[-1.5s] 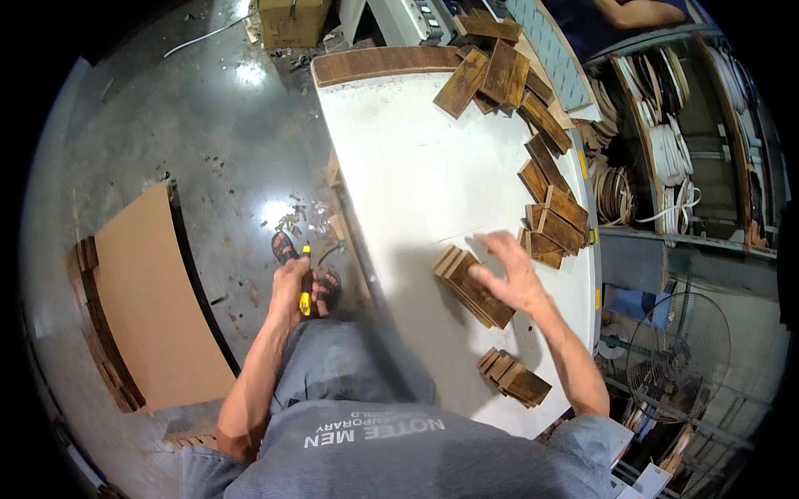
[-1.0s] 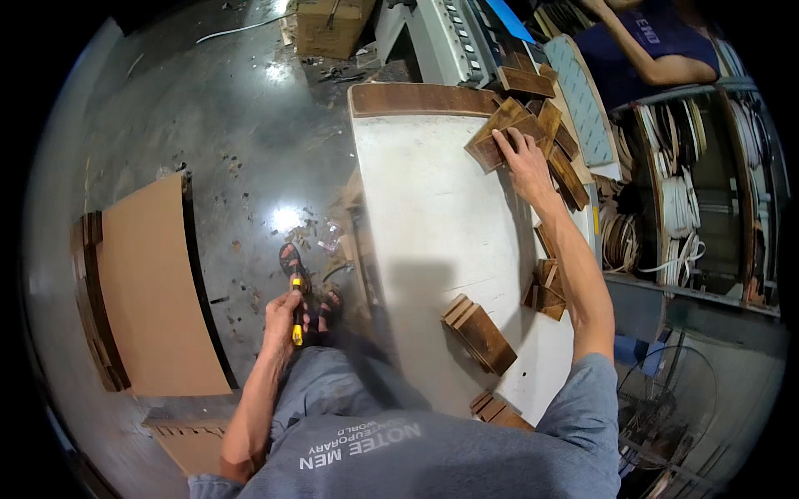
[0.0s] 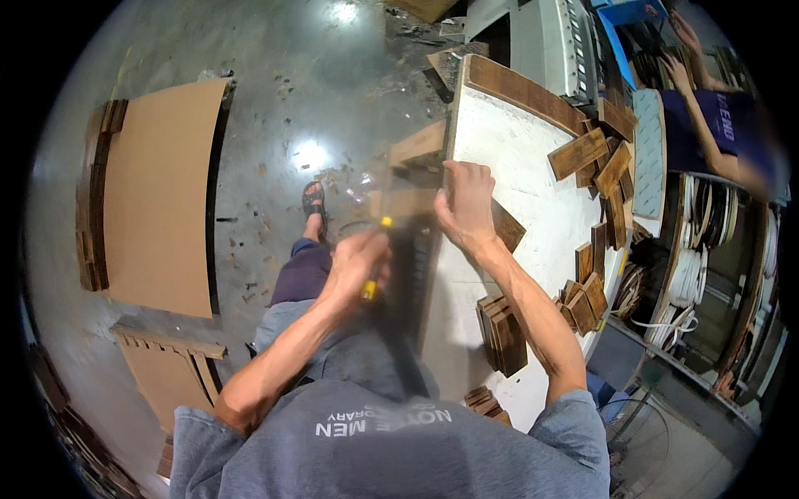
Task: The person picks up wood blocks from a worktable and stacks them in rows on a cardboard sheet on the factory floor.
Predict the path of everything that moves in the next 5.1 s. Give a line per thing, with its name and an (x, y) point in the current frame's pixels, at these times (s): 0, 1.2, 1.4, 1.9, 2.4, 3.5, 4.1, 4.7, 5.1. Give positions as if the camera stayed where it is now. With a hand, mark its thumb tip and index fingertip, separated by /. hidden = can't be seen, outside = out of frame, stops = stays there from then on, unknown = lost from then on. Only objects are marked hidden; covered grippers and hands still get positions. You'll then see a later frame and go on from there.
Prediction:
yellow and black utility knife: (377, 256) (413, 258) (415, 261) (383, 248) (362, 256) (338, 258) (322, 274) (360, 270) (405, 264)
brown wood block: (489, 215) (458, 208) (457, 210) (499, 220) (511, 328) (511, 336) stops
brown wood block: (613, 168) (613, 168) (613, 168) (613, 168) (613, 168) (613, 168) (590, 180) (525, 228) (490, 216)
left hand: (384, 238)/(390, 238) (423, 241)/(423, 263) (423, 242)/(422, 264) (391, 227)/(393, 243) (371, 237)/(372, 244) (351, 240)/(353, 248) (330, 254)/(333, 261) (366, 253)/(368, 261) (416, 242)/(419, 261)
right hand: (444, 196)/(447, 164) (453, 227)/(464, 182) (457, 231)/(465, 186) (490, 231)/(505, 181) (504, 339)/(528, 302) (545, 345)/(553, 321) (575, 225)/(576, 199) (519, 233)/(535, 204) (474, 225)/(492, 189)

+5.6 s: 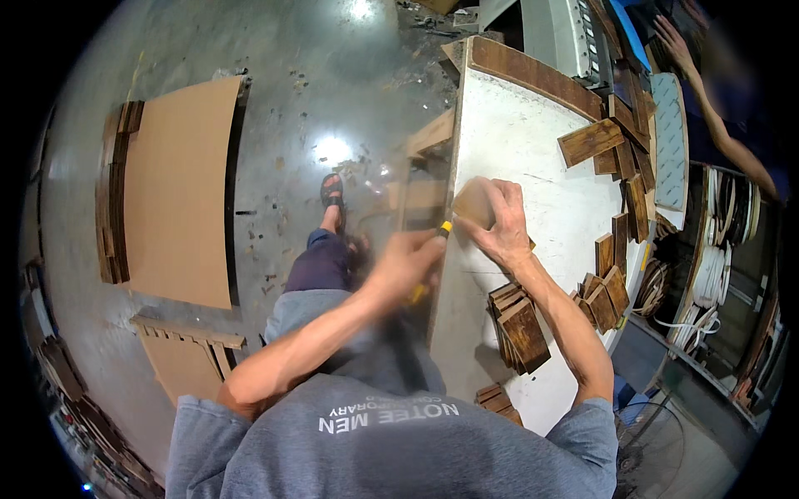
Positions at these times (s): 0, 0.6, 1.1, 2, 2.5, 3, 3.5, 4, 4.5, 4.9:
yellow and black utility knife: (432, 259) (416, 261) (379, 219) (434, 228) (458, 266) (489, 279) (428, 210) (348, 229) (422, 254) (424, 247)
brown wood block: (481, 208) (466, 205) (507, 202) (508, 223) (498, 228) (502, 226) (474, 201) (467, 178) (461, 199) (462, 195)
left hand: (445, 240)/(445, 264) (415, 242)/(420, 260) (394, 202)/(395, 209) (457, 238)/(452, 217) (470, 306)/(476, 262) (504, 306)/(505, 269) (447, 173)/(459, 185) (348, 221)/(355, 226) (429, 261)/(422, 236) (432, 255)/(424, 230)
right hand: (465, 220)/(479, 180) (455, 218)/(468, 177) (507, 173)/(516, 148) (566, 175)/(537, 171) (522, 149)/(492, 171) (509, 168)/(474, 163) (470, 219)/(492, 163) (460, 195)/(471, 149) (460, 216)/(462, 168) (459, 215)/(462, 166)

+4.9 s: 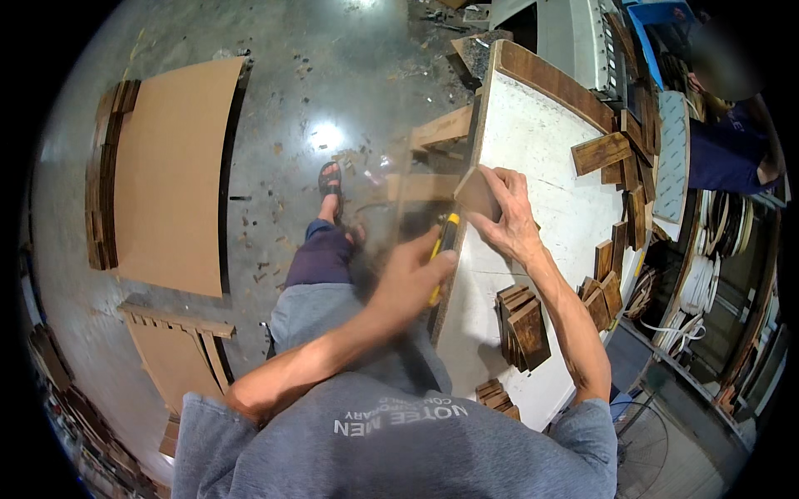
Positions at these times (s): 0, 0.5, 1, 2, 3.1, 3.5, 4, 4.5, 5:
yellow and black utility knife: (444, 248) (447, 249) (447, 249) (496, 303) (418, 264) (394, 261) (396, 258) (427, 275) (546, 320)
brown wood block: (482, 197) (481, 197) (481, 197) (577, 299) (564, 325) (533, 332) (546, 344) (558, 350) (552, 384)
left hand: (456, 258)/(442, 230) (461, 259)/(444, 231) (459, 255)/(447, 235) (485, 329)/(495, 282) (421, 274)/(423, 241) (398, 268)/(398, 242) (404, 267)/(402, 235) (433, 293)/(433, 270) (534, 355)/(557, 311)
right hand: (474, 216)/(483, 169) (474, 216)/(483, 168) (475, 216)/(484, 168) (557, 312)/(600, 269) (555, 335)/(580, 292) (528, 342)/(552, 304) (548, 322)/(568, 282) (555, 352)/(578, 311) (568, 359)/(540, 309)

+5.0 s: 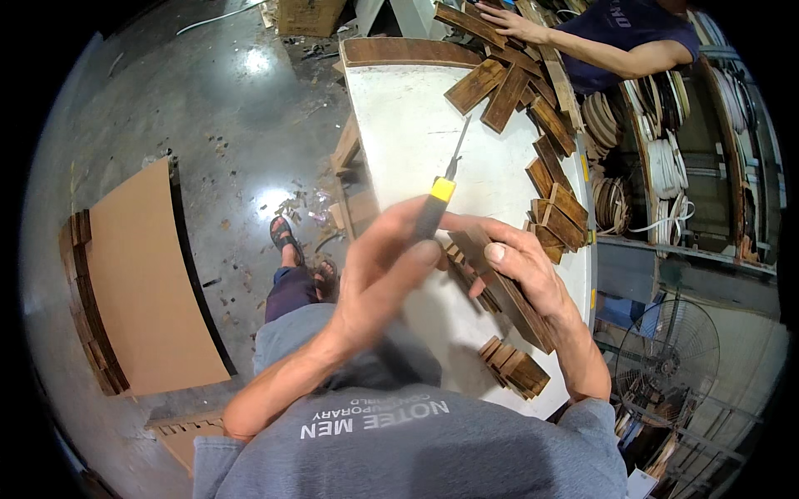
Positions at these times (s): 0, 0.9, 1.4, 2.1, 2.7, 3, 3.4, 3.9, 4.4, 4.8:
yellow and black utility knife: (431, 215) (399, 257) (431, 268) (356, 254) (335, 254) (313, 247) (337, 225) (354, 219) (363, 220) (353, 222)
brown wood block: (502, 287) (484, 231) (498, 221) (494, 266) (499, 275) stops
brown wood block: (474, 86) (474, 86) (474, 86) (474, 86) (468, 93) (432, 110) (382, 153) (379, 161) stops
left hand: (431, 248)/(445, 206) (402, 289)/(401, 238) (418, 313)/(415, 258) (359, 261)/(355, 244) (339, 260)/(340, 249) (315, 250)/(325, 245) (341, 223)/(337, 209) (358, 218)/(355, 201) (364, 219)/(362, 211) (360, 211)/(364, 221)
right hand: (493, 248)/(455, 226) (474, 252)/(490, 181) (477, 239)/(505, 171) (490, 279)/(503, 230) (491, 121)/(466, 93) (436, 121)/(432, 89) (380, 173)/(385, 137) (379, 179)/(378, 140) stops

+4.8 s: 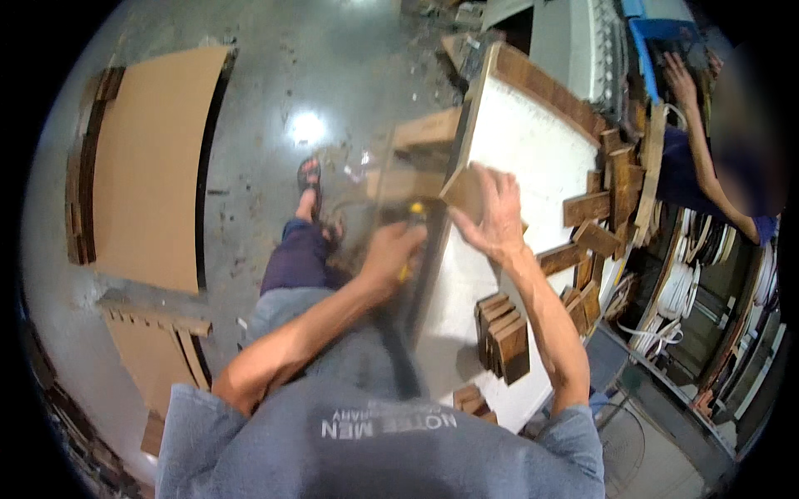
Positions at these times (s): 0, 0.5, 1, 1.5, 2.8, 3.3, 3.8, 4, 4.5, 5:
yellow and black utility knife: (411, 237) (427, 204) (447, 216) (481, 235) (473, 253) stops
brown wood block: (469, 195) (536, 232) (533, 264) (558, 364) (468, 396) hidden hidden hidden hidden hidden
stack of brown wood blocks: (502, 337) (502, 337) (502, 337) (502, 337) (452, 355) (467, 395) (463, 384) (462, 374) (474, 391) (296, 430)
left hand: (423, 229)/(421, 239) (460, 204)/(464, 196) (485, 230)/(485, 215) (465, 259)/(466, 218) (450, 370)/(438, 322) (413, 395)/(465, 353) (418, 386)/(478, 350) (420, 385)/(473, 345) (443, 408)/(472, 355) (311, 460)/(296, 389)
right hand: (457, 212)/(477, 166) (580, 236)/(587, 178) (492, 266)/(515, 198) (519, 346)/(551, 303) (480, 354)/(456, 328) (418, 407)/(485, 381) (421, 393)/(464, 366) (474, 413)/(494, 368) (421, 388)/(448, 344) (317, 450)/(320, 384)

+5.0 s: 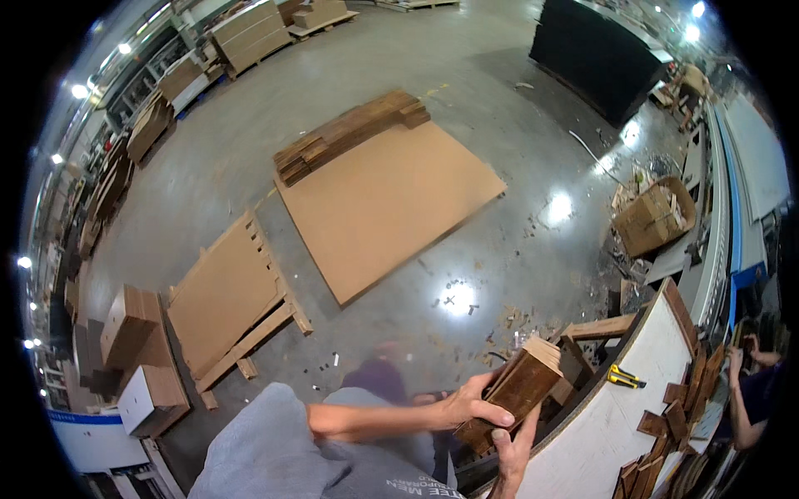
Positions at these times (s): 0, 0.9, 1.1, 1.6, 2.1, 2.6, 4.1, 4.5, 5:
stack of brown wood blocks: (512, 393) (306, 255) (315, 211) (352, 115) (372, 95) (385, 115) stops
left hand: (509, 420)/(522, 374) (328, 272)/(345, 269) (325, 222)/(336, 225) (352, 126)/(360, 136) (368, 107)/(371, 113) (380, 124)/(379, 132) (388, 122)/(387, 132) stops
right hand: (495, 430)/(531, 386) (310, 283)/(344, 263) (330, 241)/(349, 239) (362, 139)/(362, 153) (377, 114)/(374, 124) (386, 124)/(392, 133) (394, 122)/(397, 128) stops

